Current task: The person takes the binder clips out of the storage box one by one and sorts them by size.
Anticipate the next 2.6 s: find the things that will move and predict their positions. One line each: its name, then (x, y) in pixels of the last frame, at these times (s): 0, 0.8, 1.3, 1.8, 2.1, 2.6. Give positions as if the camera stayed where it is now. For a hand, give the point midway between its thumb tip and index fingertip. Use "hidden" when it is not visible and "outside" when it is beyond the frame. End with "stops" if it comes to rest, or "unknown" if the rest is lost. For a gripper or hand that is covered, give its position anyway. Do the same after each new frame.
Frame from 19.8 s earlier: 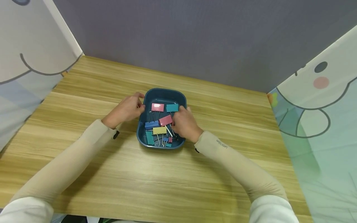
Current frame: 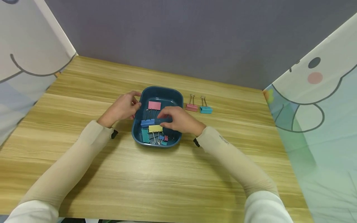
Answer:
large yellow binder clip: (156, 128) (155, 128) (155, 129) (155, 126) (157, 122) (169, 111)
right hand: (157, 124) (156, 129) (156, 128) (156, 126) (159, 121) (172, 111)

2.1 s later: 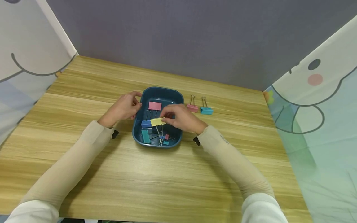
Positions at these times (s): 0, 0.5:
large yellow binder clip: (158, 122) (170, 111)
right hand: (159, 121) (173, 111)

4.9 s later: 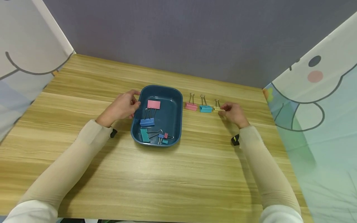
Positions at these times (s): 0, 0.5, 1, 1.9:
right hand: (222, 111) (222, 110) (219, 107) (191, 110)

